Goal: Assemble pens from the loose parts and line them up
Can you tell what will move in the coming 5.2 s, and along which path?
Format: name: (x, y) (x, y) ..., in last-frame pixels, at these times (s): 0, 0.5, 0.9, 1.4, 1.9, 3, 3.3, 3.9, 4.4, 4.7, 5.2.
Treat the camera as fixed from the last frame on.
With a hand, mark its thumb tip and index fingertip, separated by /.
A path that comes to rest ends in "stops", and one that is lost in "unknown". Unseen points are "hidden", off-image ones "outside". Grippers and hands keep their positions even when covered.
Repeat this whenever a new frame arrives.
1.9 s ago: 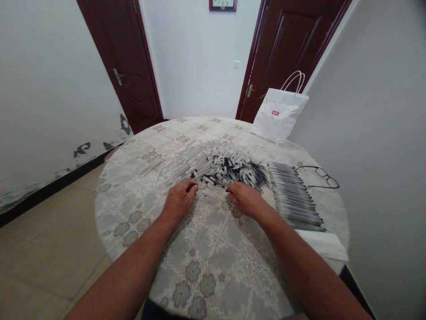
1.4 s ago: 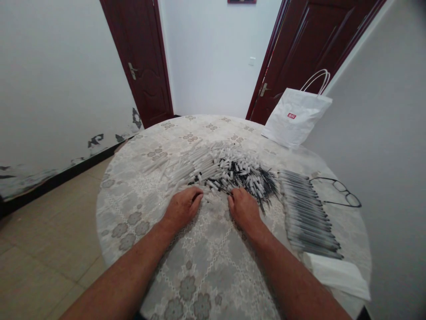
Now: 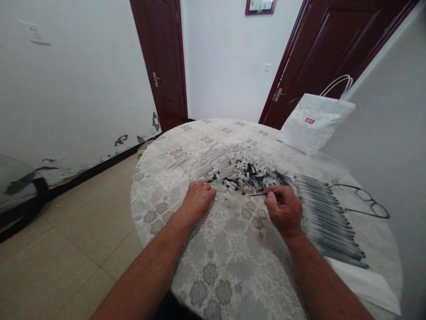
translucent pen barrel: hidden hidden hidden (210, 178) (215, 179) (227, 191) (227, 190) (221, 184) (221, 185) stops
black ink refill: (259, 194) (260, 189) (251, 197) (238, 194) (240, 195) (236, 201) hidden hidden hidden hidden hidden
left hand: (211, 197)/(213, 199) (216, 200)/(217, 200) (232, 205)/(235, 203) (207, 174)/(204, 174) (205, 173)/(201, 173) (228, 190)/(227, 190) (223, 187)/(225, 189) (219, 181)/(217, 182) (223, 184)/(220, 184) (226, 187)/(221, 186) (227, 188)/(222, 188)
right hand: (270, 194)/(269, 193) (259, 192)/(258, 188) (250, 199)/(249, 204) (244, 204)/(242, 205) (244, 203)/(243, 205) (238, 210)/(230, 194) (238, 211)/(235, 193) (244, 195)/(243, 195) (248, 194)/(247, 195) (244, 197)/(244, 194) (243, 197)/(242, 194)

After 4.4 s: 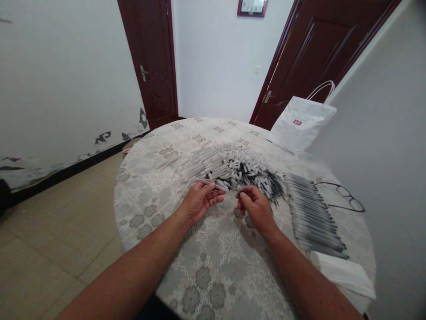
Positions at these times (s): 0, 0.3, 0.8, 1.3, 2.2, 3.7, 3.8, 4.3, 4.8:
translucent pen barrel: (214, 185) (215, 186) (217, 187) (218, 188) (218, 190) (219, 191) (220, 192) (231, 186) (236, 185)
left hand: (217, 184)/(213, 184) (220, 187)/(215, 187) (221, 188)/(216, 188) (224, 190)/(218, 189) (224, 190)/(218, 190) (225, 191)/(219, 191) (226, 192)/(218, 191) (202, 174)/(204, 179) (218, 202)/(225, 196)
right hand: (241, 194)/(240, 195) (238, 197)/(238, 194) (237, 197)/(236, 194) (238, 195)/(235, 200) (236, 201)/(237, 198) (238, 201)/(237, 208) (238, 200)/(238, 211) (251, 191)/(246, 202) (255, 191)/(252, 193)

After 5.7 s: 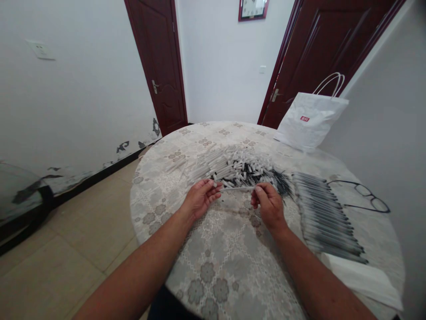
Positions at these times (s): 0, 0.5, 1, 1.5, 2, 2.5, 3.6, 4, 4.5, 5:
translucent pen barrel: (238, 188) (238, 187) (238, 187) (239, 186) (230, 188) (225, 190) (224, 193) (225, 192) (226, 190) (311, 205)
left hand: (215, 183)/(213, 183) (223, 192)/(221, 185) (221, 189)/(221, 185) (220, 188)/(222, 184) (215, 183)/(215, 179) (213, 180)/(215, 180) (213, 180)/(215, 183) (214, 180)/(216, 182) (222, 183)/(223, 183) (219, 184)/(219, 189)
right hand: (257, 188)/(255, 191) (260, 187)/(257, 190) (259, 187)/(257, 191) (261, 186)/(258, 190) (245, 196)/(245, 199) (236, 204)/(233, 199) (235, 205)/(234, 205) (235, 201)/(236, 205) (234, 201)/(232, 201) (317, 210)/(313, 211)

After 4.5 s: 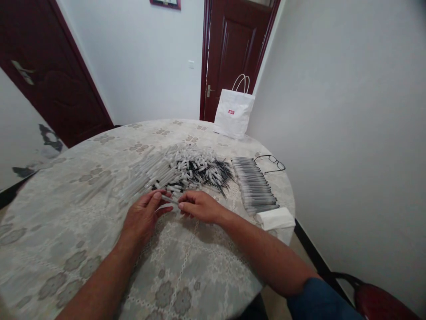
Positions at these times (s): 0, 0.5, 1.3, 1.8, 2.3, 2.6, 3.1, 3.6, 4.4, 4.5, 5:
translucent pen barrel: (170, 200) (244, 184) hidden hidden hidden hidden hidden hidden hidden hidden hidden
translucent pen barrel: hidden hidden hidden hidden hidden (140, 210) (199, 177) (184, 193) (170, 192) (171, 192) (174, 191)
left hand: (162, 194)/(166, 193) (159, 197)/(162, 201) (110, 192)/(119, 191) (73, 203)/(93, 199) (69, 205)/(89, 202) (72, 199)/(90, 197) (150, 177)/(159, 183) (183, 193)/(187, 195) (176, 190)/(174, 191) (176, 190)/(174, 192) (177, 192)/(179, 185)
right hand: (181, 207)/(179, 208) (248, 187)/(247, 188) (246, 190)/(244, 192) (161, 228)/(148, 226) (130, 230)/(122, 230) (157, 216)/(152, 216) (197, 180)/(197, 178) (186, 197)/(183, 194) (220, 193)/(220, 191) (218, 193)/(218, 191) (215, 188)/(213, 182)

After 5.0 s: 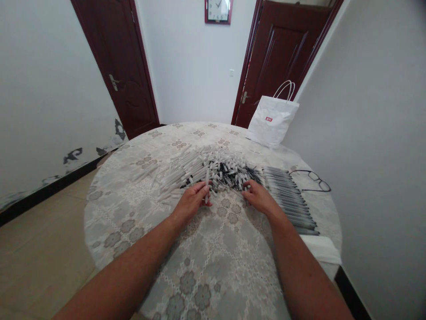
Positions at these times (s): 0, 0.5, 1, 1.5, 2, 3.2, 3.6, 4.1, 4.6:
translucent pen barrel: (207, 186) (203, 183) (202, 181) (203, 182) (208, 184) (197, 184) (202, 184) stops
black ink refill: (245, 186) (243, 178) (229, 183) (225, 183) (223, 185) hidden hidden hidden hidden
left hand: (210, 188)/(211, 182) (207, 189)/(209, 181) (196, 178)/(199, 180) (198, 180)/(200, 182) (204, 185)/(207, 185) (199, 181)/(198, 183) (204, 183)/(203, 184) (206, 184)/(205, 184) (206, 185)/(206, 186)
right hand: (244, 193)/(243, 186) (245, 178)/(243, 179) (238, 182)/(241, 180) (236, 183)/(239, 181) (237, 182)/(232, 175) (224, 193)/(223, 193) (221, 191)/(221, 189) stops

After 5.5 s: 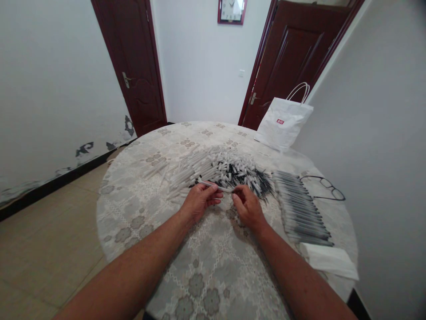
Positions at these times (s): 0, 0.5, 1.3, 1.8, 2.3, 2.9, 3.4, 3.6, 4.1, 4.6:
translucent pen barrel: (217, 187) (217, 186) (218, 188) (217, 188) (217, 188) (217, 187) (236, 178) (236, 178) (239, 175) (222, 186)
left hand: (218, 187)/(217, 187) (218, 187)/(217, 188) (219, 188)/(218, 189) (219, 188)/(218, 189) (219, 188)/(219, 190) (219, 187)/(219, 190) (219, 198)/(227, 191) (222, 201)/(225, 199) (224, 191)/(226, 185) (205, 178)/(203, 176)
right hand: (235, 195)/(234, 192) (235, 195)/(234, 193) (236, 194)/(234, 202) (235, 195)/(235, 204) (235, 195)/(235, 205) (235, 195)/(233, 200) (246, 188)/(242, 184) (246, 188)/(242, 185) (249, 187)/(244, 184) (237, 195)/(233, 193)

